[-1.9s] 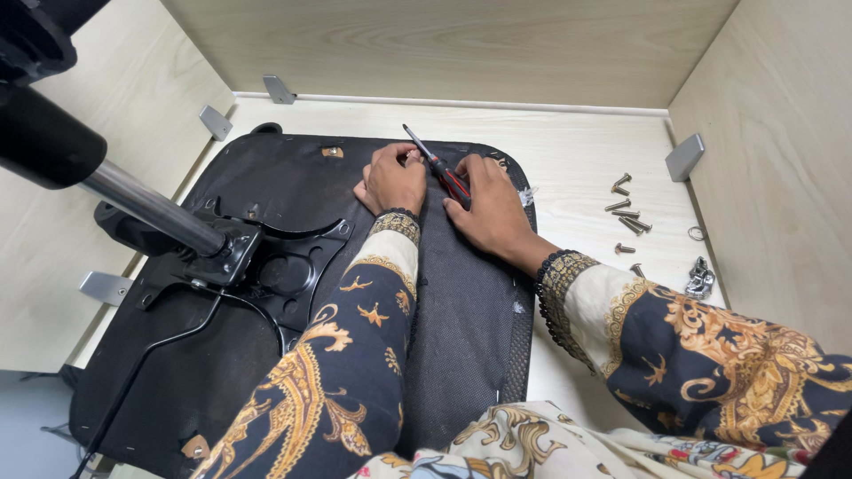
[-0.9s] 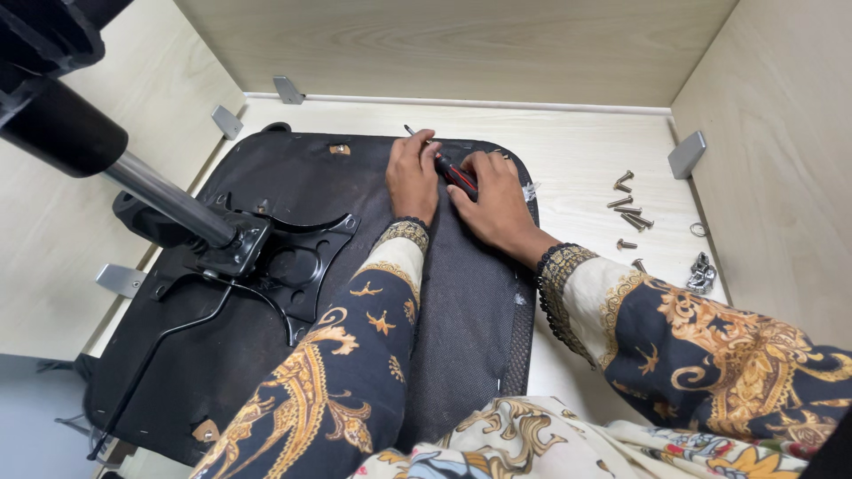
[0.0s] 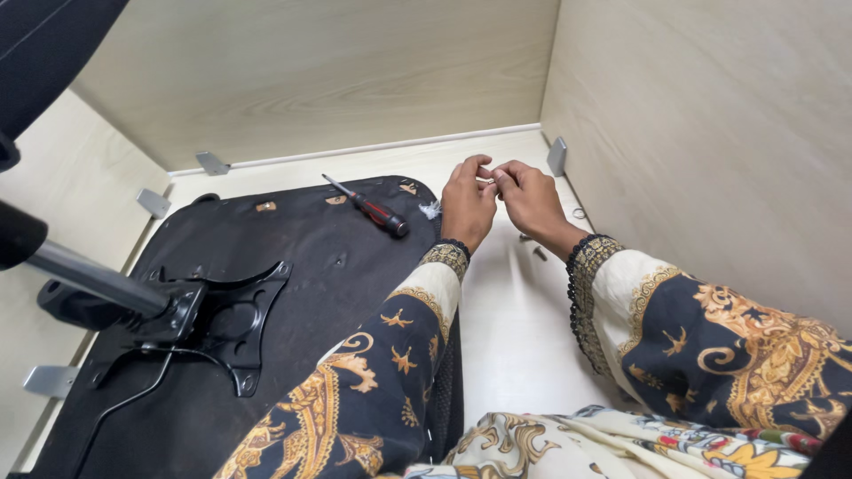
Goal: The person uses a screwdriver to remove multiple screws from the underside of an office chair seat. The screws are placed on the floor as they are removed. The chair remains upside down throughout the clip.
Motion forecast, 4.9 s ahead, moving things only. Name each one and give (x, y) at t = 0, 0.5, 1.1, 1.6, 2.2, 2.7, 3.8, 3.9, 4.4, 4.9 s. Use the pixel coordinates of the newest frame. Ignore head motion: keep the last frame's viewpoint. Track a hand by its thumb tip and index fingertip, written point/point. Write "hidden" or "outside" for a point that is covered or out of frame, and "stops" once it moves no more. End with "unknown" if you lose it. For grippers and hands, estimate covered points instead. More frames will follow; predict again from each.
black office chair: (246, 323) (246, 323) (246, 323) (246, 323) (246, 323) (246, 323) (251, 347) stops
red and black screwdriver: (369, 209) (369, 209) (369, 209) (369, 209) (369, 209) (369, 209) (373, 231) (374, 231) (369, 255) (367, 217)
metal screw: (487, 181) (526, 213) (531, 207) (534, 202) (526, 220) (519, 236) stops
left hand: (492, 184)/(489, 160) (530, 216)/(530, 204) (529, 222)/(525, 211) (525, 235)/(518, 210) (466, 217)/(475, 185) (356, 282)/(336, 257) (331, 261)/(297, 246) (331, 261)/(298, 245) (327, 271)/(302, 263) (327, 270)/(298, 255)
right hand: (497, 173)/(493, 177) (535, 215)/(536, 212) (534, 219)/(540, 213) (543, 200)/(560, 202) (481, 202)/(488, 199) (382, 262)/(400, 236) (377, 263)/(400, 243) (377, 263)/(399, 242) (369, 288)/(397, 271) (372, 240)/(395, 220)

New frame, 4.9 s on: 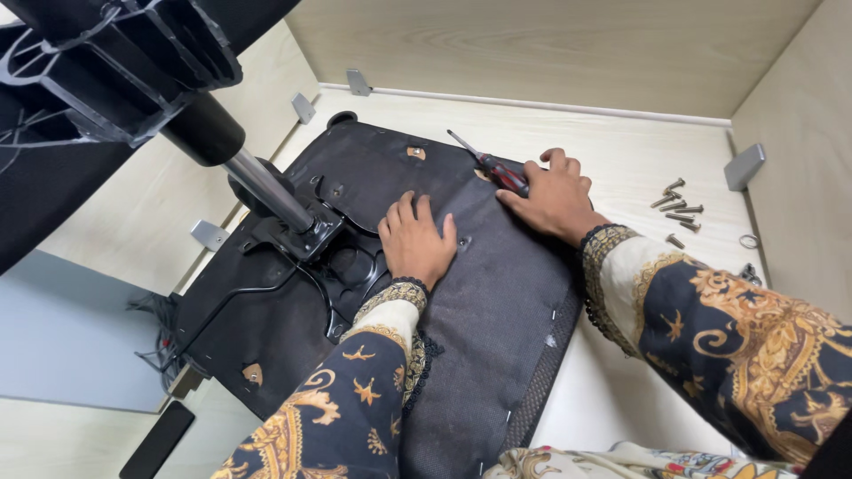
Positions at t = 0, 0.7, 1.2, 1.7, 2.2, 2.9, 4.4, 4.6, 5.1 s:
black office chair: (366, 273) (367, 267) (381, 250) (366, 254) (376, 258) (372, 261) (360, 264) stops
red and black screwdriver: (491, 166) (506, 161) (536, 164) (527, 176) (523, 168) (521, 167) (519, 138) (511, 127) (502, 110)
metal screw: (417, 153) (417, 153) (417, 153) (417, 153) (417, 153) (417, 153) (417, 153) (458, 150) (454, 152)
left hand: (449, 217)/(423, 196) (457, 217)/(434, 185) (470, 215)/(455, 184) (472, 199)/(454, 168) (505, 198)/(484, 164) (506, 193)/(487, 157) (497, 175)/(459, 145) (478, 158)/(459, 137) (469, 153)/(462, 143)
right hand: (502, 194)/(530, 177) (516, 188)/(545, 178) (533, 199)/(569, 192) (519, 214)/(555, 212) (523, 200)/(552, 204) (519, 201)/(555, 200) (521, 146)/(549, 133) (508, 131)/(537, 114) (487, 105)/(516, 84)

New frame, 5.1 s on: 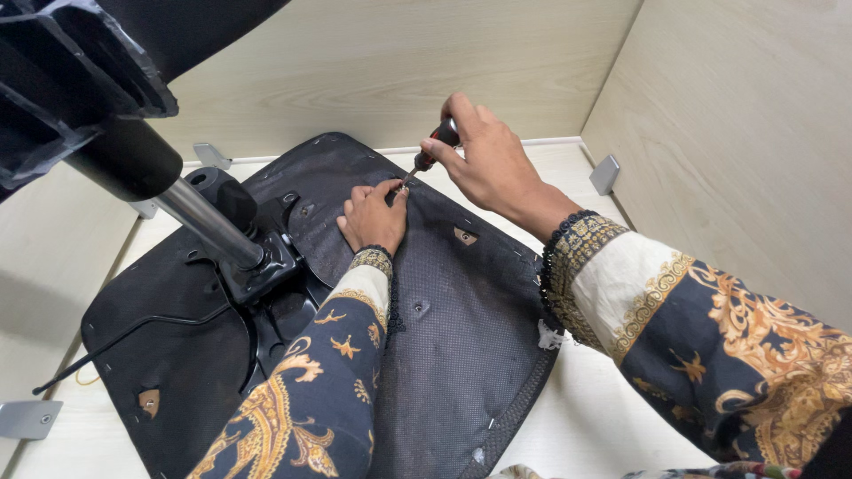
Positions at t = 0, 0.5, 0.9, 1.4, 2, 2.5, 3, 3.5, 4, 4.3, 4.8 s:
red and black screwdriver: (429, 154) (394, 134) (391, 142) (385, 145) (389, 136) (390, 140) (398, 146) (393, 144) (412, 149) (414, 152) (407, 149)
right hand: (426, 145)/(448, 127) (396, 127)/(387, 88) (387, 143)/(384, 102) (371, 133)/(346, 93) (390, 128)/(381, 88) (393, 126)/(364, 93) (399, 134)/(380, 104) (370, 162)/(375, 134) (394, 136)/(405, 113) (387, 149)/(398, 115) (403, 149)/(406, 108)

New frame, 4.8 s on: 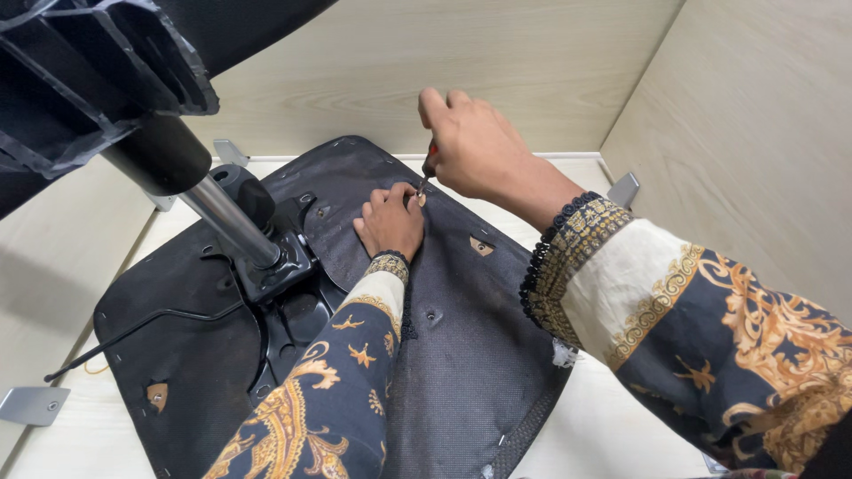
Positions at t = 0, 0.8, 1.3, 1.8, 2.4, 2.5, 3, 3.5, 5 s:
red and black screwdriver: (431, 158) (425, 178) (424, 162) (431, 166) (432, 156) (433, 159) (441, 148) (452, 227) (453, 232)
right hand: (428, 158)/(433, 119) (417, 153)/(438, 121) (434, 158)/(423, 144) (432, 154)/(436, 134) (425, 144)/(440, 125) (426, 146)/(441, 127) (450, 145)/(472, 131) (457, 258)/(476, 225) (458, 259)/(473, 227)

